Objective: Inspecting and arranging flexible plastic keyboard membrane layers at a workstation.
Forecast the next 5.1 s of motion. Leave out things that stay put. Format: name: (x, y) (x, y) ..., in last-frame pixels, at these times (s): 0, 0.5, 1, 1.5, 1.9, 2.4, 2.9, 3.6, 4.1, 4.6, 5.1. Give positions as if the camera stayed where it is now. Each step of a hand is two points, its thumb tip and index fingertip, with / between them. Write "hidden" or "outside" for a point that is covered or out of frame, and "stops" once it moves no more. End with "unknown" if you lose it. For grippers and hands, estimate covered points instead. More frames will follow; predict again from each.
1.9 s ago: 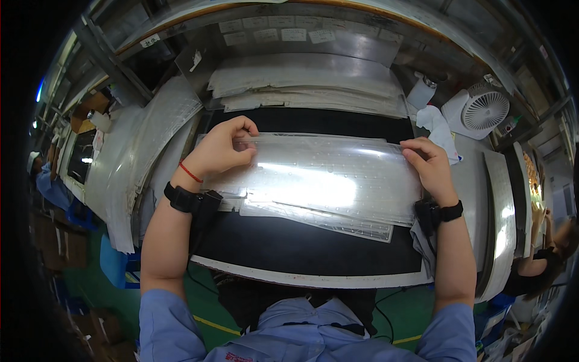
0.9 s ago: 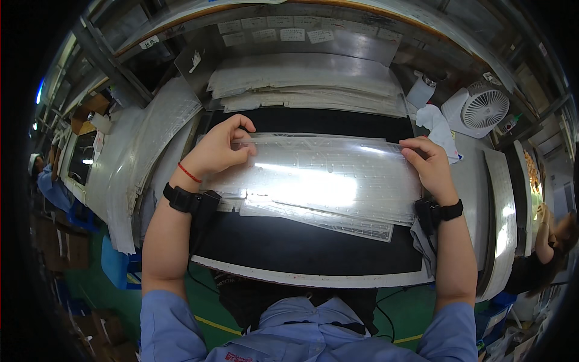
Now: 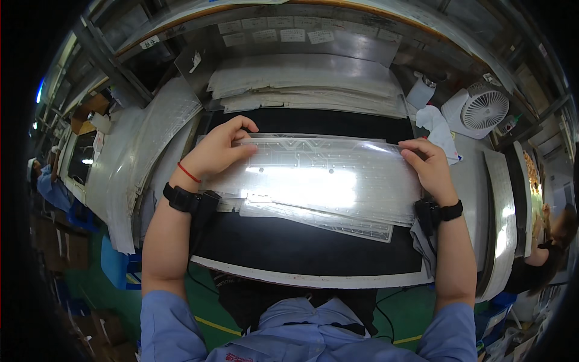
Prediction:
left hand: (249, 139)/(253, 134) (238, 127)/(238, 120) (239, 128)/(238, 125) (249, 164)/(248, 161) (250, 163)/(249, 160) (250, 165)/(250, 159) (252, 163)/(250, 159) (251, 166)/(251, 158) (250, 163)/(251, 157) (251, 151)/(247, 150) (229, 111)/(233, 115)

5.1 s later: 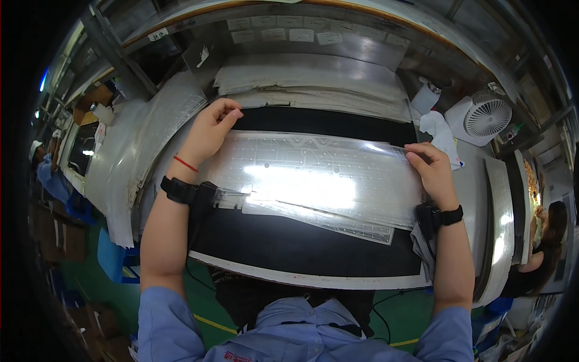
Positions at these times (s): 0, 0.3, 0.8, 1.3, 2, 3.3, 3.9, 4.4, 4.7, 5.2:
clear keyboard membrane sheet: (321, 172) (322, 171) (319, 153) (320, 116) (314, 75) stops
left hand: (236, 107)/(240, 112) (246, 121)/(247, 122) (229, 101)/(240, 107) (214, 98)/(225, 99) (239, 114)/(245, 112) (262, 162)/(262, 149) (262, 161)/(262, 146) (261, 162)/(262, 145) (262, 160)/(262, 143) (250, 130)/(255, 142)
right hand: (410, 156)/(407, 149) (410, 155)/(407, 149) (413, 152)/(410, 145) (413, 150)/(418, 129) (405, 162)/(403, 155) (408, 157)/(406, 150) stops

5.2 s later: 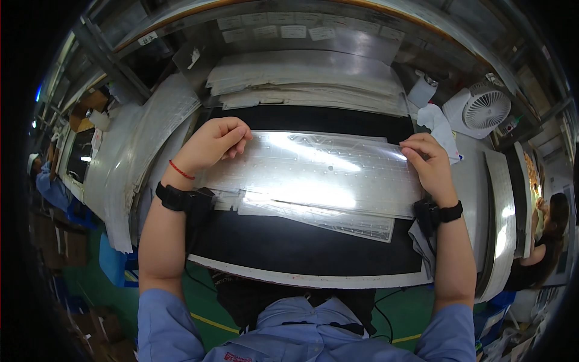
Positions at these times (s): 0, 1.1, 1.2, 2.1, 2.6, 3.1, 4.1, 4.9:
left hand: (243, 130)/(249, 142) (254, 157)/(245, 152) (253, 156)/(245, 152) (254, 159)/(249, 148) (251, 161)/(248, 148) (251, 159)/(247, 145) (240, 137)/(244, 136) (237, 119)/(243, 116)

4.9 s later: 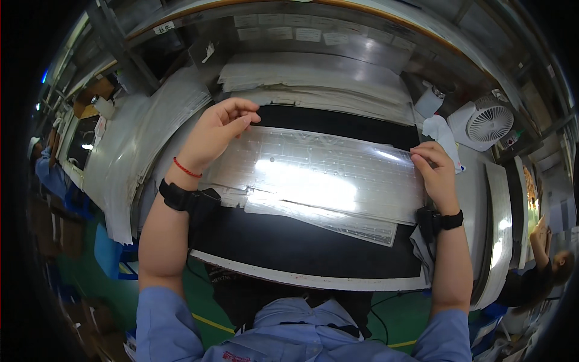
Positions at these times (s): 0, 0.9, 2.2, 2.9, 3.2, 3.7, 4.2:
clear keyboard membrane sheet: (326, 168) (329, 153) (340, 159) stops
left hand: (250, 117)/(256, 114) (244, 114)/(251, 114) (232, 140)/(245, 144) (272, 174)/(268, 167) (270, 171)/(267, 158) (270, 150)/(267, 150) (268, 154)/(263, 150)
right hand: (415, 158)/(412, 152) (427, 149)/(426, 143) (438, 145)/(437, 137) (435, 144)/(432, 140) stops

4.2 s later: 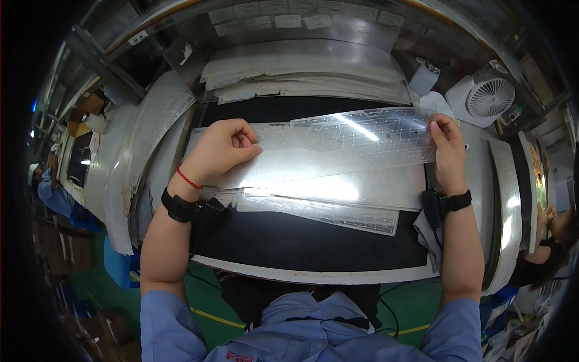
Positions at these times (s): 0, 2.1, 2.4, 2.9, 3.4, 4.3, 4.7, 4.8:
clear keyboard membrane sheet: (334, 145) (333, 146) (333, 147) (327, 145) (327, 145) (311, 124) (308, 102) (306, 89)
left hand: (257, 149)/(252, 145) (260, 137)/(248, 132) (256, 131)/(250, 130) (237, 114)/(238, 115) (240, 120)/(244, 118) (213, 106)/(222, 106) (211, 104)/(217, 100) (205, 100)/(212, 95)
right hand: (433, 124)/(431, 118) (434, 123)/(432, 116) (434, 124)/(432, 117) (440, 122)/(438, 115) (440, 123)/(438, 117) (454, 123)/(439, 122) stops

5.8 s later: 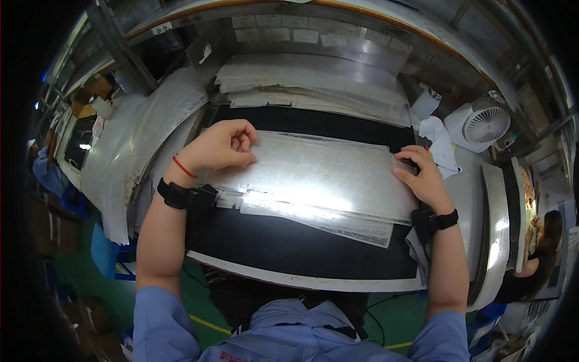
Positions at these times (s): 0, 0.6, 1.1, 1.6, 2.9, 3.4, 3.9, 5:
left hand: (252, 157)/(252, 143) (253, 160)/(253, 145) (253, 159)/(253, 144) (231, 110)/(239, 123) (226, 101)/(231, 110) (260, 137)/(259, 130) (234, 106)/(238, 115) (238, 111)/(241, 110)
right hand: (398, 172)/(400, 158) (398, 171)/(400, 157) (397, 173)/(402, 158) (406, 162)/(409, 155) (414, 156)/(416, 150) stops

